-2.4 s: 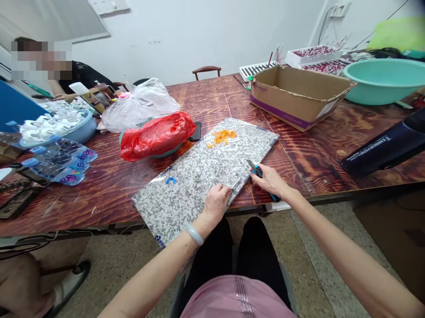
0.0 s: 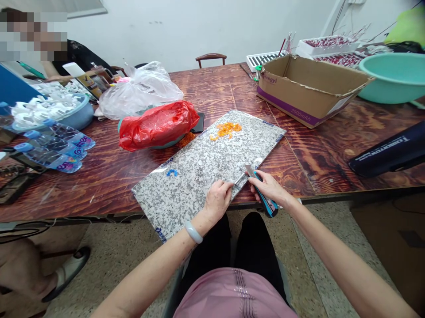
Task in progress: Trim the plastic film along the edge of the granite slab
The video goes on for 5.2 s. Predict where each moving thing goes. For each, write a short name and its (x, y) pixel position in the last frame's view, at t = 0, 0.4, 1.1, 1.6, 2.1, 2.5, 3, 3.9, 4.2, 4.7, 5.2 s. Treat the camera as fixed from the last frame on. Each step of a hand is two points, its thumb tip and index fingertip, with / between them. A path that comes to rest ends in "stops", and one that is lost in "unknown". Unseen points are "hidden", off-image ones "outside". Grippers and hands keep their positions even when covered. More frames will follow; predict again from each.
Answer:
teal and black utility knife: (262, 190) (262, 190) (251, 195) (249, 194) (247, 192) (249, 198) (255, 201) (255, 164) (274, 161) (272, 181) (261, 187)
left hand: (231, 188)/(235, 187) (232, 188)/(235, 187) (232, 189)/(235, 187) (233, 189)/(236, 187) (230, 192)/(230, 193) (219, 190)/(220, 191) (229, 190)/(230, 191) (226, 194)/(236, 186) (230, 189)/(231, 190) (231, 193)/(236, 187) (232, 188)/(235, 187)
right hand: (250, 180)/(246, 177) (251, 180)/(246, 178) (244, 194)/(247, 193) (245, 195)/(247, 194) (243, 193)/(245, 193) (247, 200)/(249, 198) (249, 201)/(252, 200) (250, 167)/(250, 165) (265, 157)/(264, 156) (262, 175)/(260, 174) (250, 179)/(247, 175)

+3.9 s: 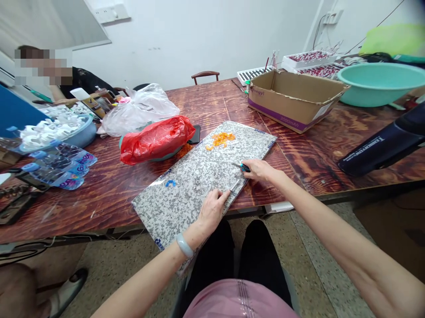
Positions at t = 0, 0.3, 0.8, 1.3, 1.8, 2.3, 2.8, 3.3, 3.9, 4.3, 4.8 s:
teal and black utility knife: (250, 170) (267, 167) (267, 186) (257, 192) stops
left hand: (224, 201)/(232, 193) (227, 196)/(228, 197) (228, 200)/(233, 194) (229, 194)/(232, 194) stops
right hand: (245, 174)/(245, 172) (258, 163)/(257, 163) (257, 180)/(254, 179) (246, 185)/(243, 181) stops

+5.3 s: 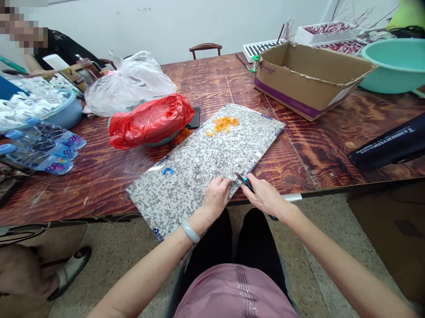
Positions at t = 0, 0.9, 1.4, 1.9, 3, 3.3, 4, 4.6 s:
teal and black utility knife: (254, 192) (247, 191) (246, 191) (244, 191) (253, 202) (284, 181) (256, 168) (257, 162)
left hand: (230, 186)/(234, 184) (230, 186)/(233, 184) (229, 188)/(230, 188) (228, 187)/(229, 188) (228, 185)/(229, 187) (227, 185)/(229, 187) (225, 193)/(233, 185) (231, 183)/(232, 185)
right hand: (243, 186)/(246, 186) (242, 192)/(245, 189) (243, 191)/(245, 190) (242, 192)/(244, 190) (246, 200)/(250, 199) (277, 180)/(280, 179) (249, 170)/(250, 168) (251, 165)/(251, 163)

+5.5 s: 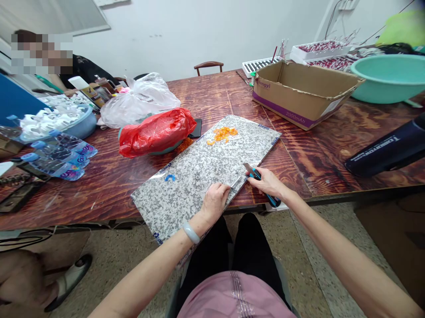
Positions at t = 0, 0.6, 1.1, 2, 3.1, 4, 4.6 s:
teal and black utility knife: (262, 184) (257, 188) (258, 188) (247, 199) (243, 195) (261, 203) (249, 175)
right hand: (250, 179)/(246, 176) (243, 182)/(240, 177) (244, 182)/(241, 177) (240, 199)/(244, 197) (241, 198)/(242, 196) (251, 196)/(255, 196) (243, 176)/(245, 175)

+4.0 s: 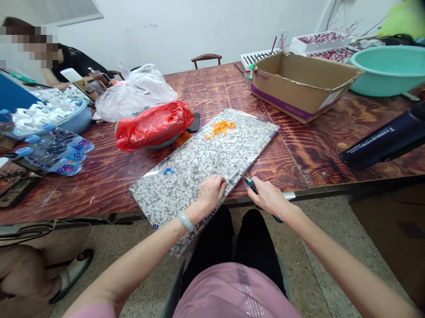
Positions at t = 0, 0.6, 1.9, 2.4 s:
teal and black utility knife: (259, 194) (247, 167) (258, 155) (253, 153)
left hand: (225, 183)/(226, 186) (227, 181)/(228, 184) (194, 180)/(195, 181) (194, 180)/(195, 181)
right hand: (249, 188)/(252, 188) (241, 169)/(243, 168) (251, 157)/(254, 155) (247, 155)/(249, 154)

